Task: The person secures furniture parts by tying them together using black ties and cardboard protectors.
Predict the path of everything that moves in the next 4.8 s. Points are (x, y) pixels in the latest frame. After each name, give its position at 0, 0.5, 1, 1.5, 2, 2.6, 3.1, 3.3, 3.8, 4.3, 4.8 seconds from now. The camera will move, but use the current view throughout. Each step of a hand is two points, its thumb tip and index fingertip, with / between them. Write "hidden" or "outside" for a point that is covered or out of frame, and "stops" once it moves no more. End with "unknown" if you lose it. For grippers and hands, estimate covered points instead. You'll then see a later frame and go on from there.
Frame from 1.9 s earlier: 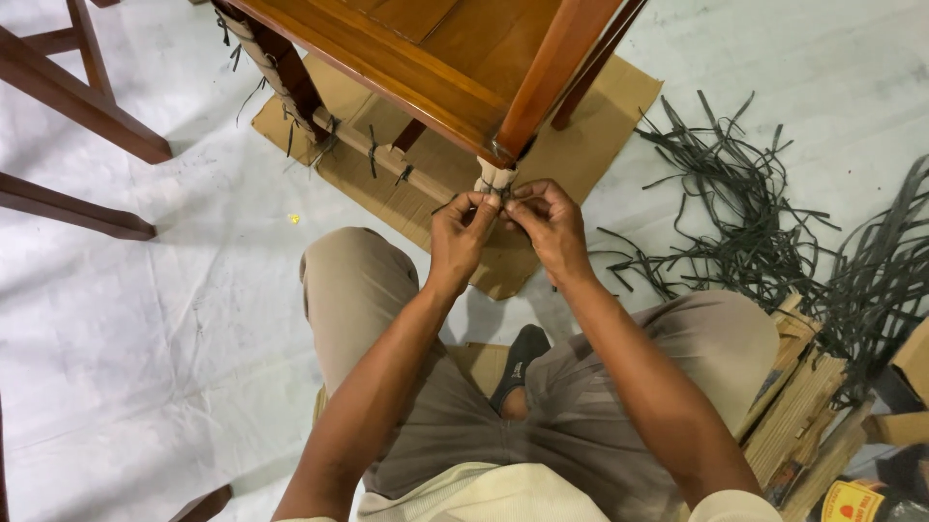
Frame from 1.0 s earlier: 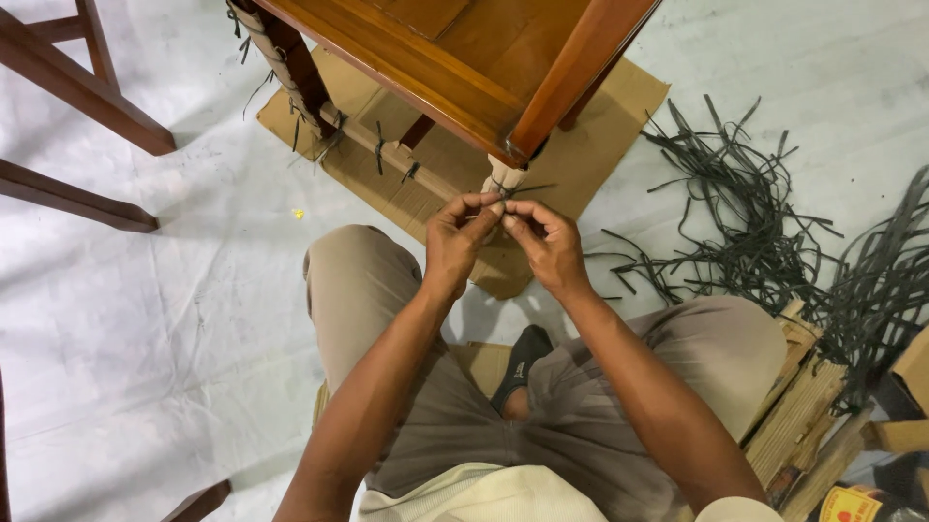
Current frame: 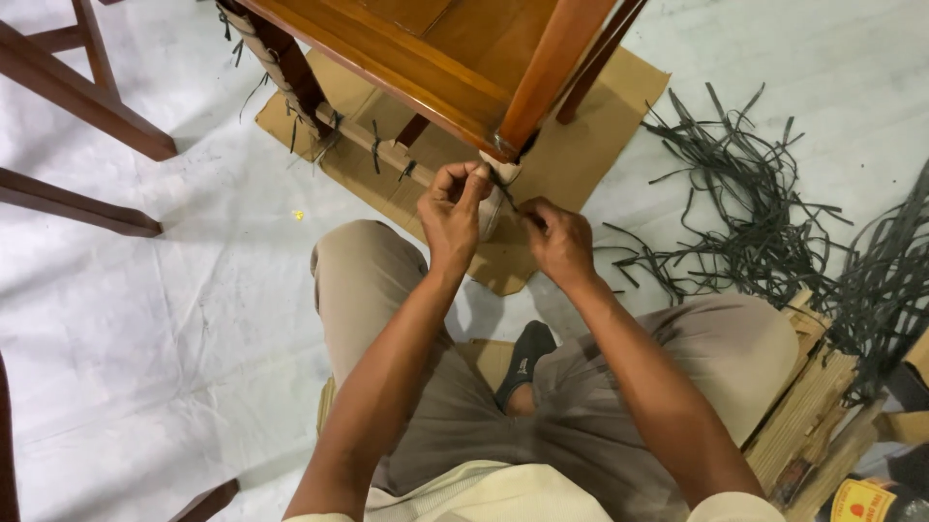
black tie strip: hidden (560, 238) (560, 238) (556, 238) (533, 230) (523, 240) (520, 227) (520, 217) (554, 180) (514, 171) (469, 158)
left hand: (477, 170)/(480, 171) (538, 231)/(525, 228) (523, 295)/(513, 291) (523, 304)/(516, 300) (526, 233)/(525, 240) (516, 222)/(511, 220) (515, 221)/(515, 221) (493, 203)/(496, 204) (469, 159)/(469, 146) (479, 157)/(484, 145) (462, 168)/(460, 166)
right hand: (520, 215)/(522, 210) (526, 296)/(526, 291) (556, 283)/(564, 267) (563, 274)/(567, 257) (529, 249)/(532, 240) (529, 269)/(537, 255) (535, 232)/(534, 237) (548, 230)/(545, 235) (571, 188)/(574, 195) (520, 148)/(517, 147) (536, 159)/(534, 169)

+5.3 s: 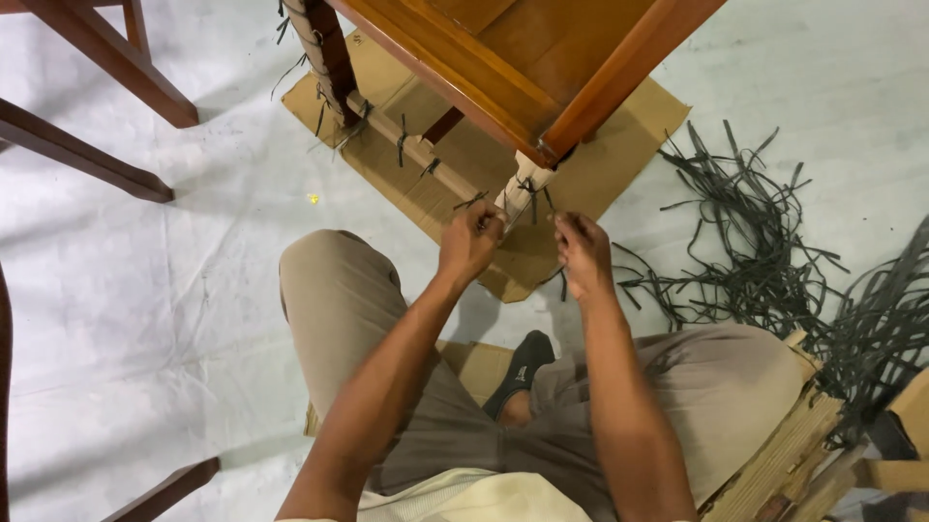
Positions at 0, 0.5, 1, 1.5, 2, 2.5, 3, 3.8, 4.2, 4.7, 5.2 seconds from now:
black tie strip: (546, 200) (538, 217) (523, 229) (519, 228) (519, 235) (508, 230) (512, 225) (515, 217) (520, 214) (515, 219) (516, 210)
left hand: (500, 218)/(502, 220) (515, 242)/(509, 246) (518, 239)/(514, 245) (520, 238)/(517, 246) (521, 239)/(520, 244) (509, 245)/(504, 228) (505, 242)/(507, 238) (505, 215)/(512, 219) (508, 210)/(515, 223) (507, 233)/(511, 219) (495, 233)/(491, 233)
right hand: (559, 217)/(553, 221) (545, 237)/(539, 238) (524, 248)/(522, 251) (520, 265)/(515, 262) (526, 255)/(529, 244) (518, 249)/(511, 239) (532, 239)/(520, 228) (524, 231)/(525, 226) (527, 223)/(531, 219) (524, 230)/(525, 224) (540, 220)/(545, 216)

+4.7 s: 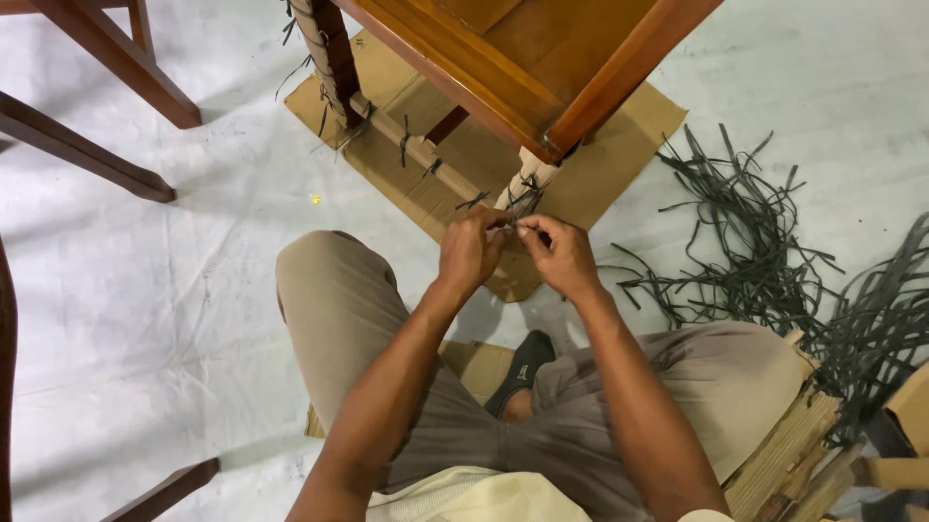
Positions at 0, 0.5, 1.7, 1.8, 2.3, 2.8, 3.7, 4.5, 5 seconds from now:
left hand: (505, 232)/(508, 218) (493, 231)/(489, 231) (482, 211)/(494, 201) (483, 214)/(494, 209) (497, 233)/(503, 229) (506, 234)/(518, 225) (514, 212)/(518, 220) (514, 221)/(514, 217) (509, 218)/(511, 215)
right hand: (522, 229)/(522, 223) (538, 219)/(543, 215) (550, 219)/(543, 206) (549, 219)/(543, 206) (531, 229)/(525, 216) (529, 226)/(525, 214) (528, 223)/(523, 224) (525, 226)/(524, 218) (522, 229)/(518, 222)

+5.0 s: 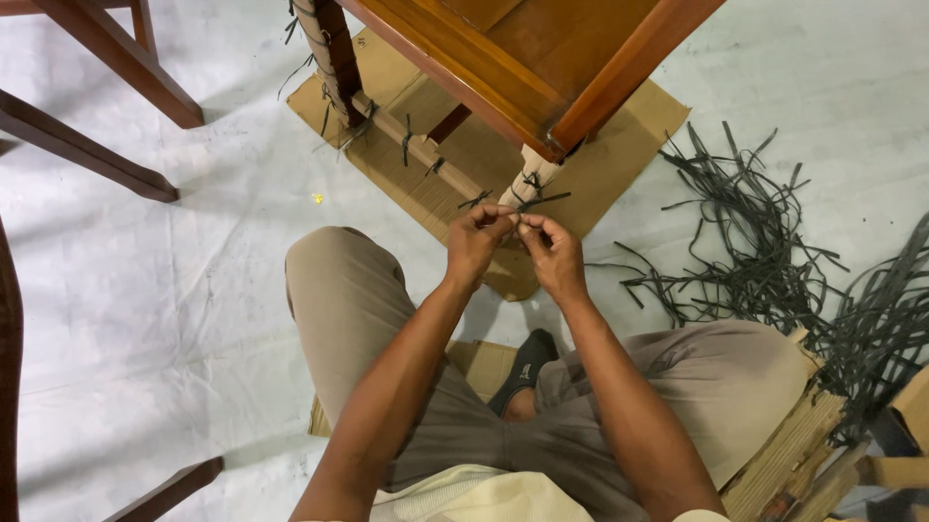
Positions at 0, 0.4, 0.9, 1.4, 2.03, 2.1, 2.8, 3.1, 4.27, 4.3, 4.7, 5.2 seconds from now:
black tie strip: (524, 206) (523, 207) (517, 213) (525, 204) (510, 188) stops
black tie strip: hidden hidden hidden hidden (591, 258) (591, 258) (591, 258) (591, 258) (591, 258) (591, 258) (575, 255) (544, 268)
left hand: (510, 216)/(512, 213) (508, 192)/(506, 192) (517, 189)/(516, 189) (512, 190)/(513, 183) (535, 256)/(529, 252) (538, 264)/(532, 260) (539, 317)/(541, 309) (543, 320)/(542, 310) (551, 308)/(551, 301) (552, 307)/(552, 299) (568, 270)/(569, 271) (548, 245)/(544, 249)
right hand: (523, 227)/(518, 220) (525, 227)/(528, 226) (516, 230)/(518, 234) (522, 233)/(523, 225) (535, 261)/(535, 253) (538, 265)/(540, 259) (579, 280)/(589, 271) (582, 278)/(594, 269) (625, 295)/(631, 290) (621, 293)/(627, 288) (601, 266)/(605, 260) (556, 271)/(553, 268)

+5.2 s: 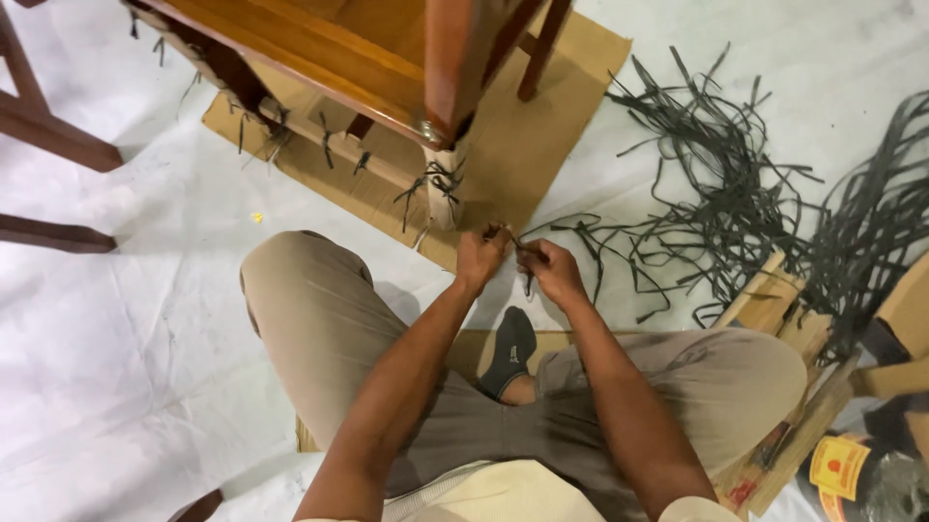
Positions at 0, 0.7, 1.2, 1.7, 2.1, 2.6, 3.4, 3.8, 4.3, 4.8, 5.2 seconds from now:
black tie strip: (518, 246) (554, 207) (501, 160) (465, 176) (488, 175) (494, 177) (481, 199) (475, 213) (479, 221) (480, 207) (477, 205)
left hand: (507, 230)/(505, 234) (438, 222)/(431, 210) (413, 177)/(402, 151) (423, 180)/(428, 169) (412, 191)/(409, 187) (428, 205)/(427, 209) (443, 208)/(448, 214) (450, 201)/(450, 205) (458, 210)/(460, 214) stops
right hand: (522, 253)/(520, 250) (549, 211)/(546, 215) (489, 163)/(487, 163) (467, 168)/(462, 166) (480, 176)/(483, 183) (496, 192)/(499, 195) (478, 220)/(478, 230) (468, 229)/(465, 238) (459, 248)/(458, 246) (495, 217)/(503, 205) (467, 216)/(470, 205)

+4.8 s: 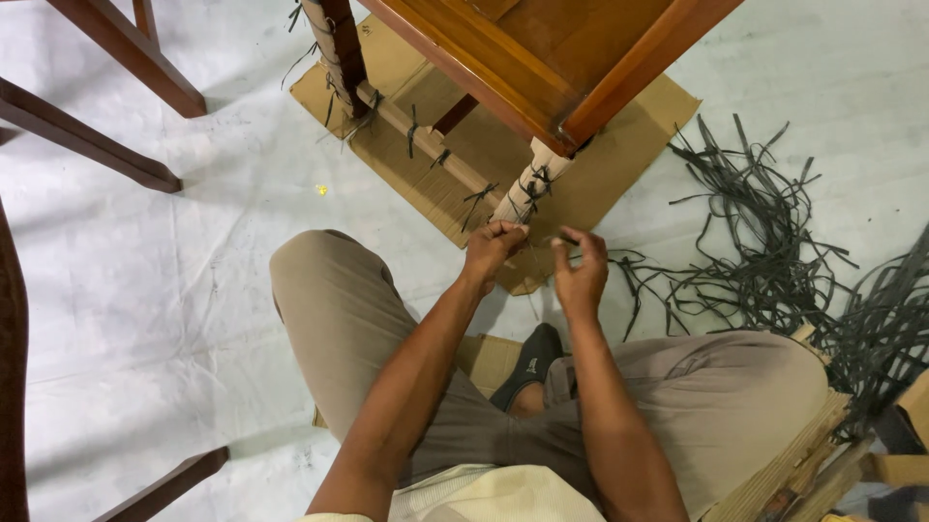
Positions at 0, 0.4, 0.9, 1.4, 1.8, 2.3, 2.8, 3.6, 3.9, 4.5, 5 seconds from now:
black tie strip: (527, 228) (526, 225) (519, 223) (513, 219) (516, 217) (518, 214) (513, 218) (515, 219) (517, 213) stops
left hand: (525, 228)/(523, 235) (523, 225)/(521, 234) (518, 231)/(521, 229) (512, 240)/(514, 243) (498, 204)/(508, 214) (509, 211)/(518, 219) (513, 224)/(516, 222) (507, 238)/(498, 234) (498, 225)/(491, 224) (491, 212)/(484, 212) (484, 209)/(480, 210)
right hand: (557, 240)/(566, 230) (543, 235)/(546, 225) (532, 237)/(531, 224) (531, 232)/(521, 216) (526, 228)/(527, 222) (527, 227)/(527, 222) (525, 225)/(526, 219) (528, 234)/(528, 220) (533, 226)/(538, 222) (549, 216)/(558, 214) (547, 214)/(559, 216)

